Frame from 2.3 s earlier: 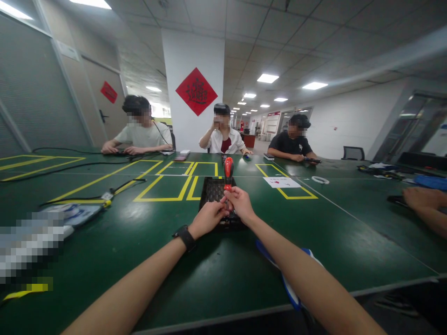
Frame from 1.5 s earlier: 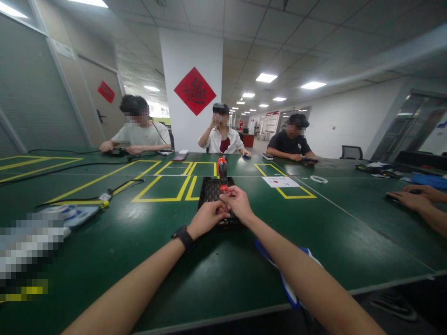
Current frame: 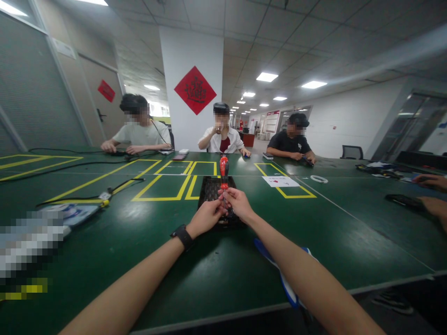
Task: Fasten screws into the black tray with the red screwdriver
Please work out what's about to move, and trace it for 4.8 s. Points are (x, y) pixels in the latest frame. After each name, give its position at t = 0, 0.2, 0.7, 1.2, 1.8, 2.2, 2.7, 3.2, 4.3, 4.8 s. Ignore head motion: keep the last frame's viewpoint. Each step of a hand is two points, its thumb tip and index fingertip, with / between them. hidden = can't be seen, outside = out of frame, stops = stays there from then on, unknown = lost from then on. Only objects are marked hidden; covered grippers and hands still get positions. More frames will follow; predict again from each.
red and black screwdriver: (224, 183) (223, 185) (228, 184) (222, 185) (223, 186) (224, 186) (197, 167) (189, 192) stops
black perforated tray: (218, 199) (218, 199) (218, 199) (218, 199) (218, 199) (218, 199) (220, 201) (222, 199) hidden (323, 208)
left hand: (224, 209)/(224, 214) (226, 211)/(225, 213) (227, 212)/(226, 215) (228, 213)/(226, 213) (226, 213)/(227, 212) (229, 212)/(227, 211) (199, 186)/(198, 194) (189, 202)/(186, 208) stops
right hand: (224, 193)/(221, 193) (222, 195)/(224, 195) (226, 191)/(221, 191) (222, 195)/(223, 195) (224, 193)/(221, 193) (222, 196)/(226, 193) (237, 184)/(236, 183) (240, 197)/(240, 195) unknown

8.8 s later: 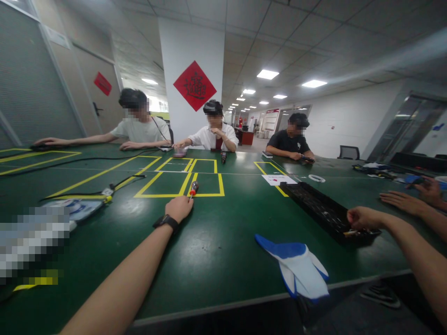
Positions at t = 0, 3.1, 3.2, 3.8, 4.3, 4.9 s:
red and black screwdriver: (192, 193) (192, 191) (192, 191) (189, 182) (235, 188) (243, 192)
black perforated tray: (323, 208) (314, 210) (311, 209) (220, 206) stops
small metal bracket: hidden (306, 210) (304, 209) (216, 209) stops
left hand: (195, 199)/(189, 206) (194, 199)/(188, 206) (194, 199)/(188, 206) (191, 192)/(191, 200) (220, 202)/(217, 202) (201, 202)/(203, 204)

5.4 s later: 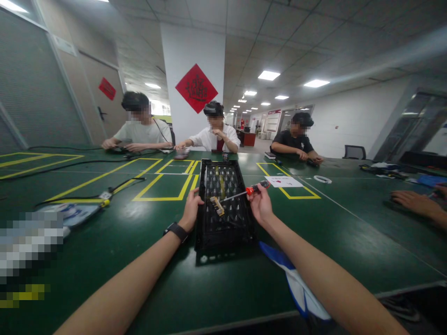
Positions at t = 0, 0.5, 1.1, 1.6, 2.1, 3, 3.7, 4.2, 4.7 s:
red and black screwdriver: (251, 190) (253, 200) (253, 195) (245, 196) (244, 196) (255, 200) hidden hidden (249, 205)
black perforated tray: (223, 202) (222, 201) (223, 203) (222, 208) (221, 211) (221, 211) (221, 211) (221, 211) (223, 208)
small metal bracket: (217, 205) (216, 205) (216, 207) (215, 211) (216, 213) (216, 212) (221, 208) (220, 210) (214, 230)
left hand: (201, 201)/(202, 190) (200, 200)/(200, 189) (199, 201)/(201, 192) (198, 203)/(201, 205) (207, 205)/(213, 195) (212, 207)/(222, 198) (217, 211)/(222, 205) (202, 201)/(202, 192) (202, 203)/(205, 191)
right hand: (260, 185)/(254, 190) (258, 191)/(253, 193) (261, 189)/(257, 190) (253, 191)/(248, 198) (250, 192)/(247, 197) (254, 192)/(251, 199) (227, 198)/(228, 194) (227, 210)/(223, 208) (223, 234)/(220, 229)

